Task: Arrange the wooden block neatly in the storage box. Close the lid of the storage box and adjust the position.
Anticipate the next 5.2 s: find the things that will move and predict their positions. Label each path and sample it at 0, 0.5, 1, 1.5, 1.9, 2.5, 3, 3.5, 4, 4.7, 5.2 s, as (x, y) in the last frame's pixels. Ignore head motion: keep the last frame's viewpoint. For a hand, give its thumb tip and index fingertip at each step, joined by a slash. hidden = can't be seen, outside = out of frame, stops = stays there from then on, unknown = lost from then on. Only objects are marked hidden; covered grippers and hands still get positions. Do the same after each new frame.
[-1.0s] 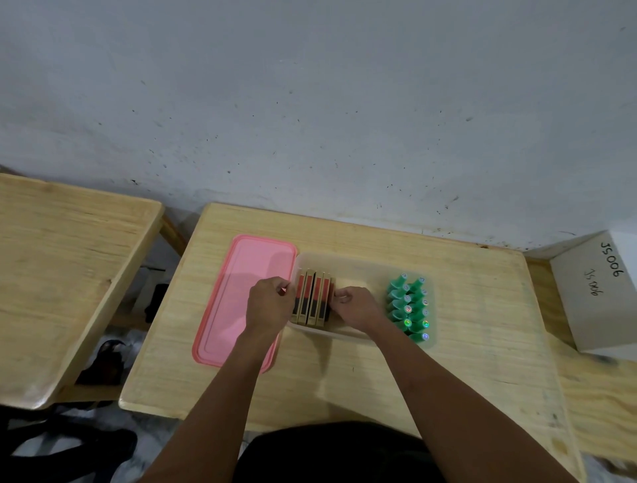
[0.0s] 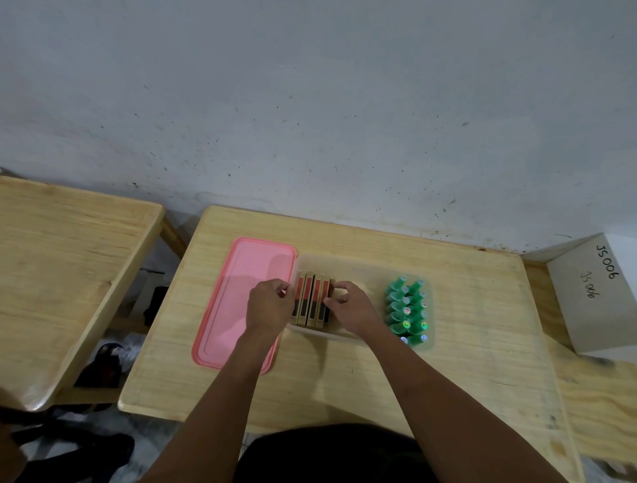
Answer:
pink plastic lid: (245, 303) (245, 303) (251, 305) (253, 307) (249, 263) (367, 277) (368, 309) (366, 306) (364, 301) stops
left hand: (290, 284)/(292, 289) (284, 283)/(282, 283) (211, 329)/(201, 324) (207, 317)/(202, 318) (204, 278)/(205, 282) (311, 308)/(299, 261) (302, 295)/(304, 295) (303, 292)/(307, 284) (300, 285)/(304, 287) (302, 288)/(289, 266) (322, 286)/(311, 256)
right hand: (325, 299)/(331, 286) (324, 306)/(326, 304) (311, 336)/(314, 335) (310, 336)/(313, 334) (328, 291)/(323, 302) (434, 277)/(429, 257) (434, 314)/(429, 326) (432, 306)/(429, 298) (433, 299)/(430, 299) (427, 304)/(425, 300) (410, 291)/(414, 272)

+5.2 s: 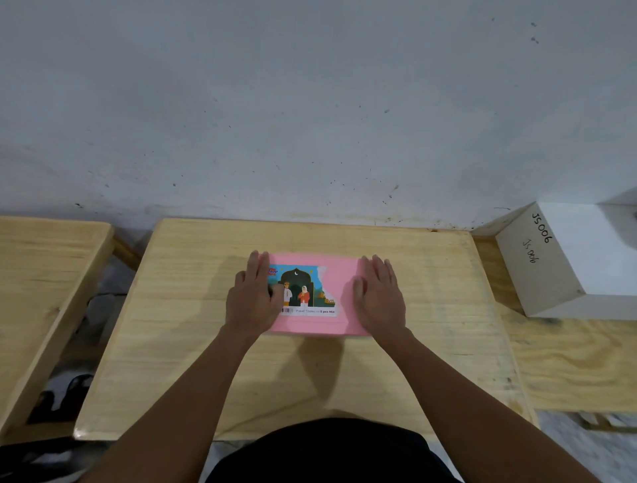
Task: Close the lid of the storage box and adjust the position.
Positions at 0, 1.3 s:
pink plastic lid: (316, 294) (324, 260)
clear plastic storage box: (316, 305) (323, 270)
left hand: (276, 284)/(264, 256) (266, 243)/(270, 258)
right hand: (362, 278)/(367, 259) (378, 248)/(377, 255)

